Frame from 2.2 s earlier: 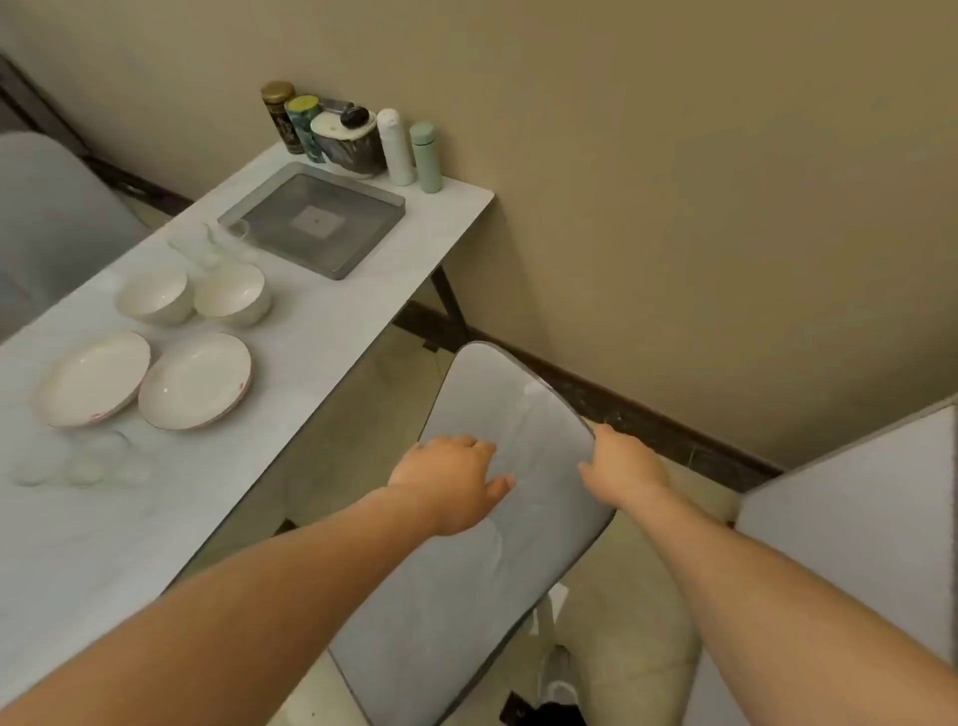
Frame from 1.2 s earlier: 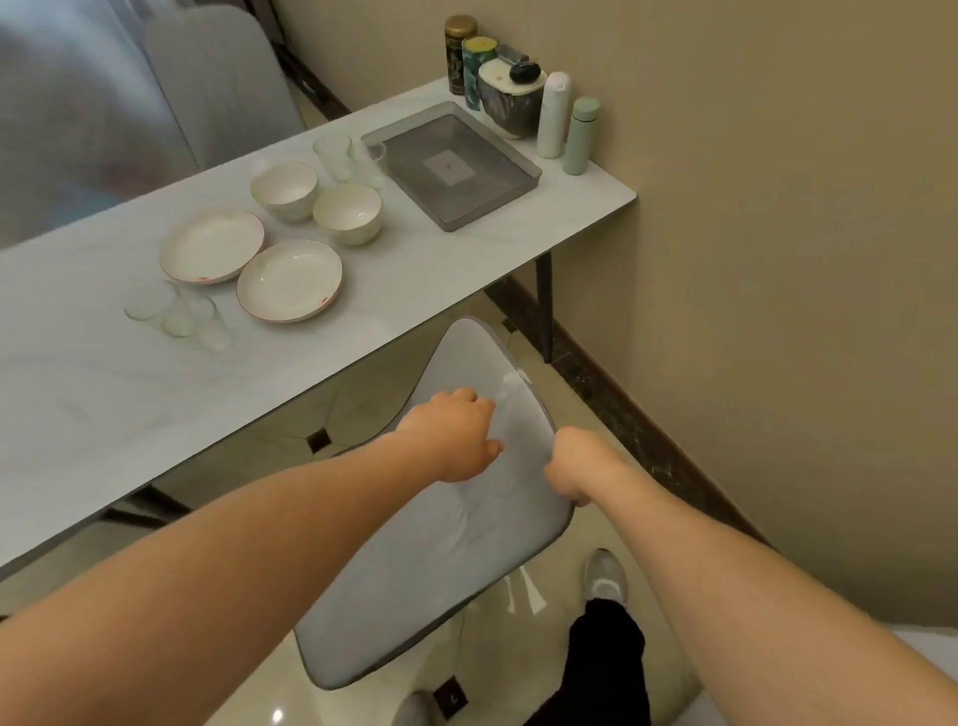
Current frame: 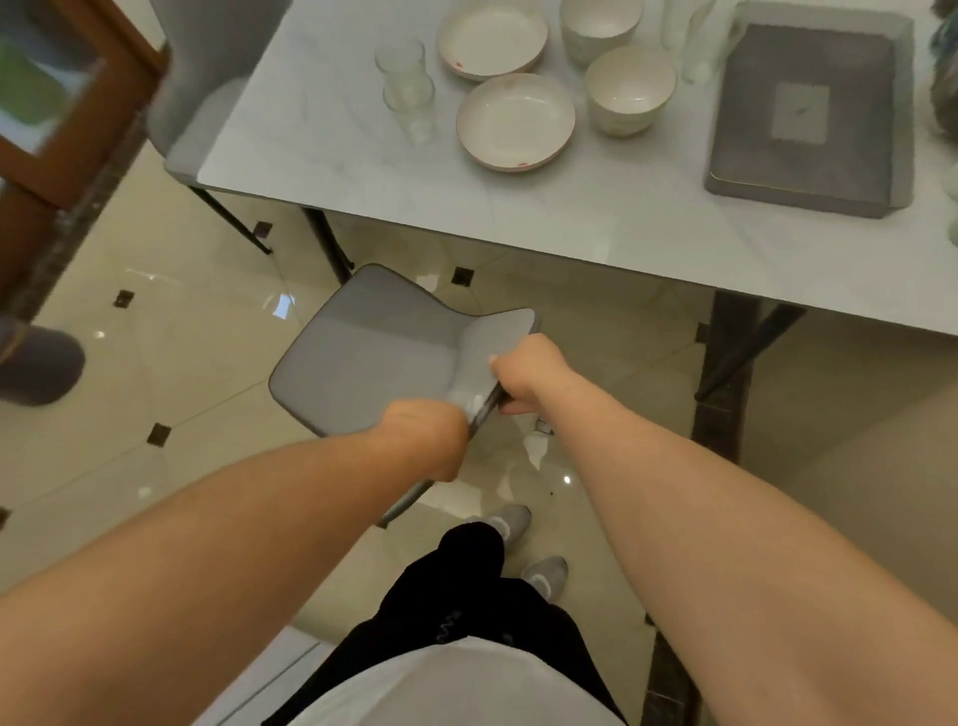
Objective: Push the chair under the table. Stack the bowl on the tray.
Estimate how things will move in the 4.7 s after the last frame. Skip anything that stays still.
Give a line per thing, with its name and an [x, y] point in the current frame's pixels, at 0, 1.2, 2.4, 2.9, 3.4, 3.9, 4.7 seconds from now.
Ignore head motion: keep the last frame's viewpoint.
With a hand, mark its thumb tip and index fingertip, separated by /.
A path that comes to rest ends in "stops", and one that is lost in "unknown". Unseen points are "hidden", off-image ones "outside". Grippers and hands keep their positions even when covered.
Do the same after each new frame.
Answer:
grey padded chair: [401, 367] [314, 310] stops
white green-rimmed bowl: [600, 22] [600, 22] [600, 22] [600, 22] [598, 10] outside [657, 65]
white green-rimmed bowl: [630, 88] [630, 88] [630, 88] [621, 102] [637, 91] [652, 73] [657, 82]
left hand: [443, 459]/[442, 446] [555, 108]/[527, 126] [570, 19]/[558, 20] [569, 18]/[568, 49] [572, 26]/[577, 18] [589, 2]/[583, 23] [612, 77]/[615, 85]
right hand: [498, 363]/[503, 369] [607, 120]/[609, 119] [652, 53]/[657, 51] [658, 83]/[652, 93] [677, 76]/[664, 88] [699, 51]/[691, 69] [691, 76]/[684, 70]

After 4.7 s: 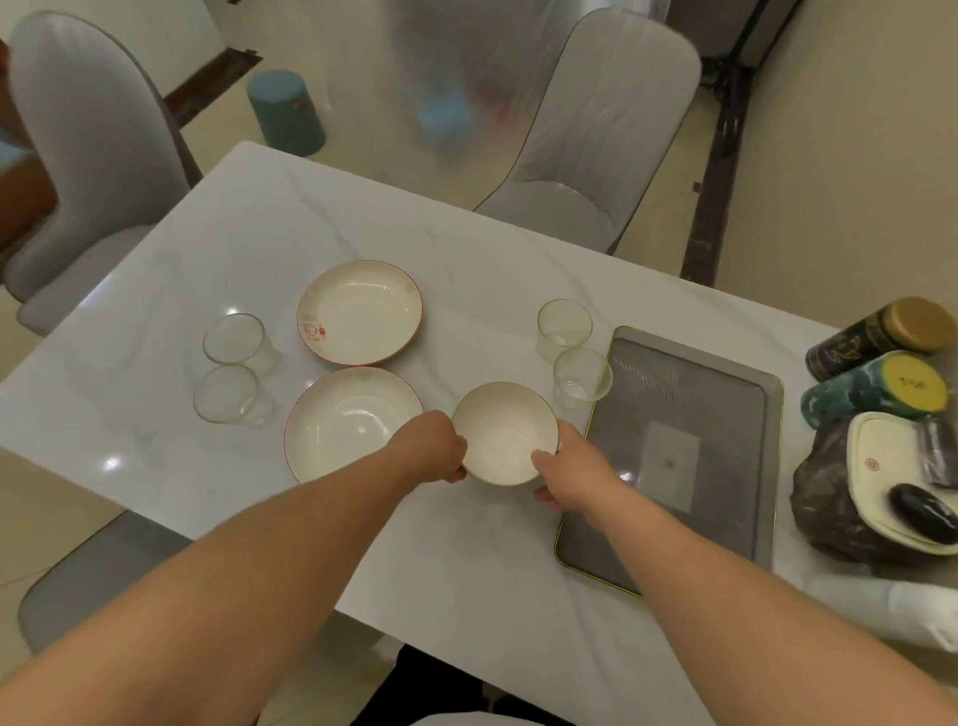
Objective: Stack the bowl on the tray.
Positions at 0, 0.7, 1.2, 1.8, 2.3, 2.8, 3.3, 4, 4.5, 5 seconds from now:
white green-rimmed bowl: [504, 433] [489, 434] [489, 434] [489, 434] [489, 434] [489, 434] [489, 434] [547, 477] [716, 502] [835, 526]
white green-rimmed bowl: [506, 446] [489, 444] [489, 444] [489, 444] [489, 444] [489, 444] [489, 444] [545, 488] [711, 517] [826, 538]
red-rimmed plate: [353, 428] [353, 428] [357, 437] [374, 348] [358, 303] [357, 311] [364, 324] [409, 381] [552, 490] [653, 486]
red-rimmed plate: [359, 311] [359, 311] [359, 311] [359, 311] [359, 311] [364, 322] [369, 334] [407, 388] [543, 491] [645, 492]
left hand: [454, 437]/[451, 456] [364, 403]/[360, 405] [309, 416]/[302, 413] [306, 348]/[319, 359] [336, 339]/[328, 332] [333, 348]/[323, 361] [340, 373]/[338, 360] [350, 409]/[358, 400] [482, 486]/[489, 492] [603, 494]/[601, 476]
right hand: [539, 454]/[542, 425] [483, 420]/[489, 378] [418, 401]/[418, 377] [413, 333]/[436, 318] [379, 345]/[394, 339] [408, 338]/[415, 331] [490, 394]/[490, 379] [586, 457]/[566, 439] [773, 522]/[741, 496] [859, 586]/[865, 551]

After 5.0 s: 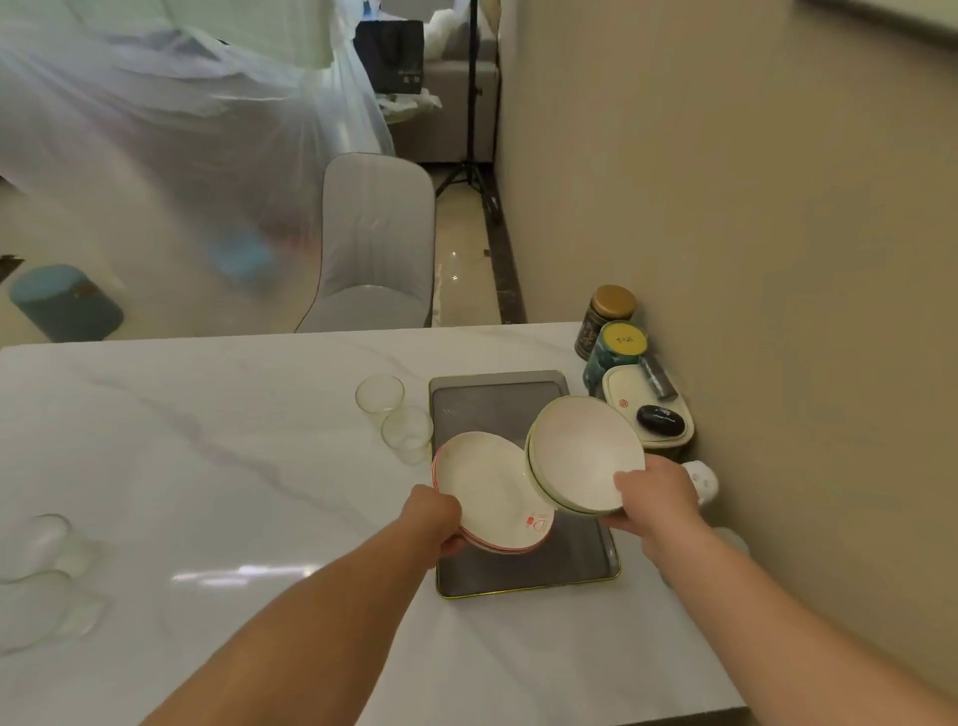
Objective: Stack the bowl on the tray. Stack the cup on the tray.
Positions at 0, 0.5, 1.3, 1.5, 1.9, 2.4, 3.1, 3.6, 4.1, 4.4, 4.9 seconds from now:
white green-rimmed bowl: [585, 452] [572, 469] [536, 447] stops
white green-rimmed bowl: [581, 463] [567, 477] [537, 456] stops
red-rimmed plate: [493, 489] [526, 470] stops
red-rimmed plate: [491, 498] [520, 471] stops
clear glass cup: [40, 548] [40, 548] [40, 548] [40, 548] [40, 548] [40, 548] [58, 535] [232, 447] [324, 449] [337, 441] [419, 401]
clear glass cup: [37, 611] [37, 611] [37, 611] [37, 611] [37, 611] [37, 611] [81, 578] [250, 494] [345, 494] [356, 490] [429, 450]
clear glass cup: [380, 398] [380, 398] [380, 398] [380, 398] [380, 398] [380, 398] [380, 398] [380, 398] [384, 394] [389, 388] [523, 361]
clear glass cup: [407, 433] [407, 433] [407, 433] [407, 433] [407, 433] [407, 433] [407, 433] [404, 432] [401, 432] [393, 424] [493, 375]
left hand: [449, 514]/[447, 502] [480, 484]/[483, 483] [462, 495]/[471, 496] [461, 483]/[465, 487] [313, 500]/[323, 504] [1, 587]/[11, 564] [46, 573]/[58, 572] [228, 474]/[227, 482] [322, 472]/[321, 478] [335, 464]/[332, 470] [419, 419]/[411, 423]
right hand: [621, 486]/[615, 461] [600, 502]/[599, 482] [565, 451]/[583, 436] [550, 430]/[552, 401] [417, 445]/[404, 425] [219, 514]/[218, 494] [230, 529]/[233, 522] [373, 418]/[365, 391] [416, 419]/[398, 407] [400, 401]/[403, 402] [516, 374]/[521, 380]

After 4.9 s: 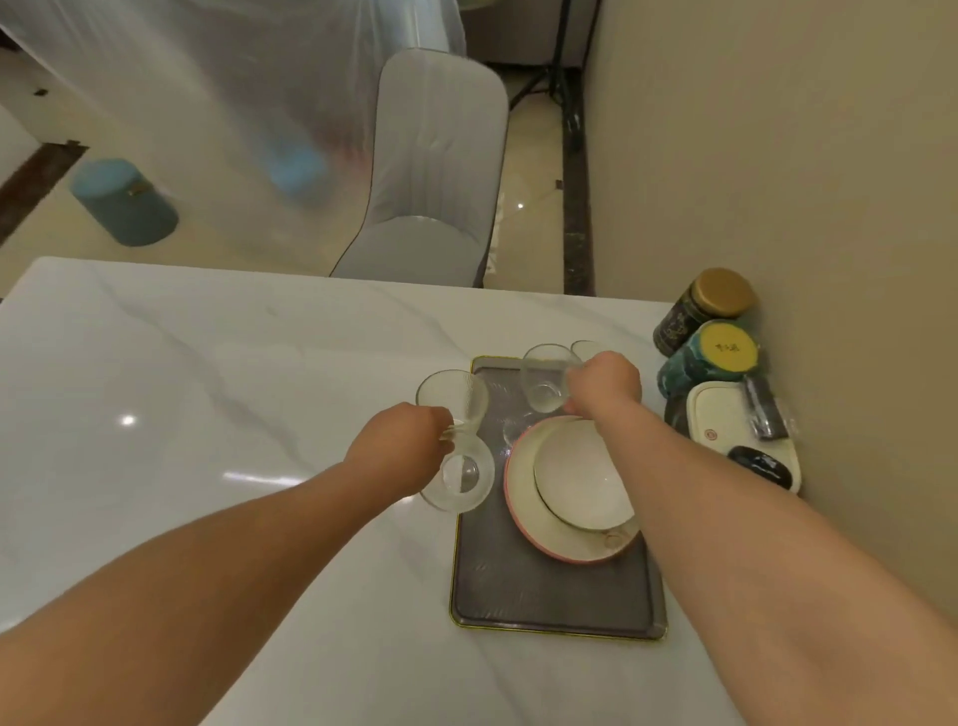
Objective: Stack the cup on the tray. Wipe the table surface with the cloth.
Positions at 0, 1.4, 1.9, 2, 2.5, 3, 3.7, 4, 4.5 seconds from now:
clear glass cup: [452, 404] [481, 476] [538, 559] [529, 570] [532, 578] [547, 579] stops
clear glass cup: [457, 472] [501, 549] [581, 630] [614, 611] [619, 602] [626, 598] stops
clear glass cup: [588, 361] [584, 384] stops
clear glass cup: [548, 377] [525, 395] stops
left hand: [449, 430]/[439, 429] [476, 514]/[468, 521] [562, 598]/[519, 613] [544, 603]/[502, 625] [535, 635]/[517, 619] [542, 626]/[524, 603] outside outside unknown
right hand: [577, 379]/[581, 385] [580, 419]/[583, 457] [617, 658]/[596, 648] [644, 652]/[622, 649] [632, 632]/[620, 641] [650, 572]/[639, 554] outside outside unknown

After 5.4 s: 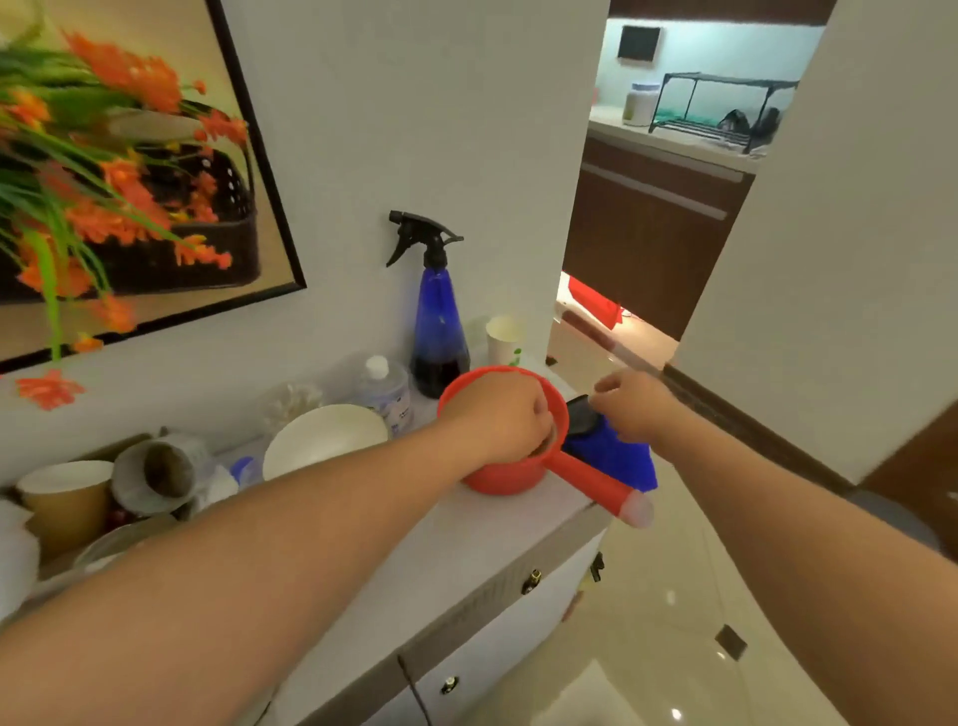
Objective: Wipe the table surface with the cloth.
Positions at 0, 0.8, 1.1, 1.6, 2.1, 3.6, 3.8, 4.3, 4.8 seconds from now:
blue cloth with black trim: [611, 449] [611, 446] [590, 437] [714, 519] outside hidden hidden hidden hidden
left hand: [542, 412]/[533, 433] [566, 344]/[559, 351] [584, 322]/[571, 330] [748, 493]/[720, 505] outside unknown
right hand: [595, 400]/[593, 398] [587, 412]/[578, 403] [581, 422]/[558, 400] [714, 504]/[687, 491] outside unknown

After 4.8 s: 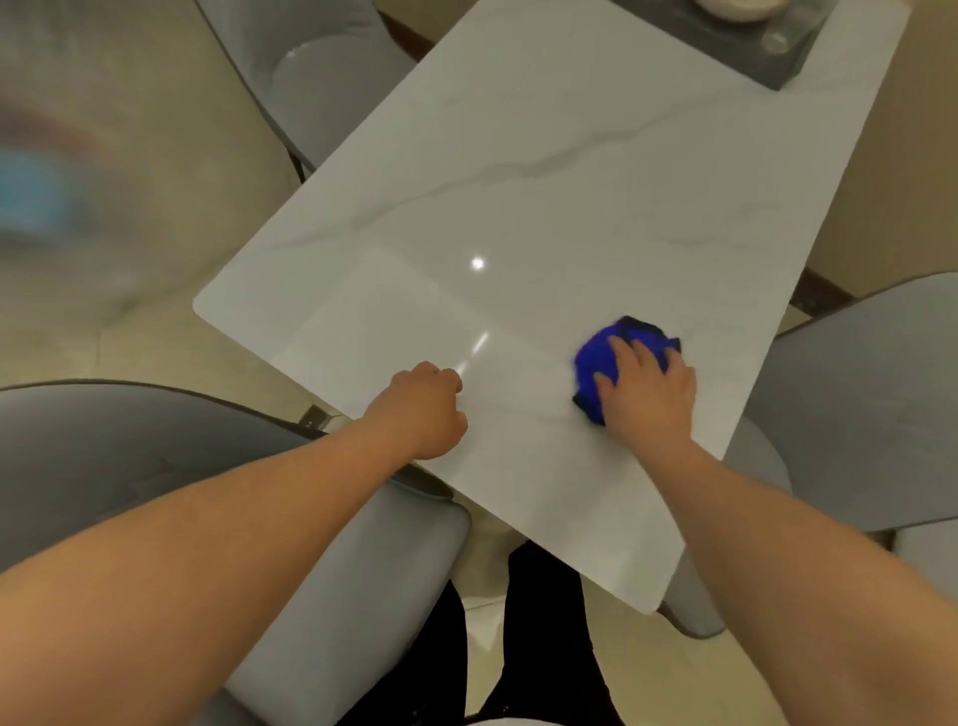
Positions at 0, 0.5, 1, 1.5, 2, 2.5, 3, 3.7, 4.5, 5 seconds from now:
blue cloth with black trim: [623, 365] [553, 345] [572, 315] [722, 220] [707, 170] [536, 147] [466, 114] [489, 98] [608, 121] [775, 159]
left hand: [459, 406]/[456, 375] [508, 337]/[508, 313] [559, 306]/[539, 269] [560, 277]/[534, 244] [575, 250]/[521, 185] [578, 267]/[494, 202] [564, 271]/[496, 203] [574, 268]/[496, 195] [588, 260]/[504, 185] [608, 249]/[492, 187]
right hand: [604, 372]/[619, 341] [549, 385]/[542, 340] [561, 359]/[553, 323] [687, 232]/[708, 208] [688, 189]/[703, 158] [543, 176]/[519, 140] [474, 147]/[443, 110] [496, 132]/[472, 96] [608, 154]/[594, 111] [759, 185]/[772, 144]

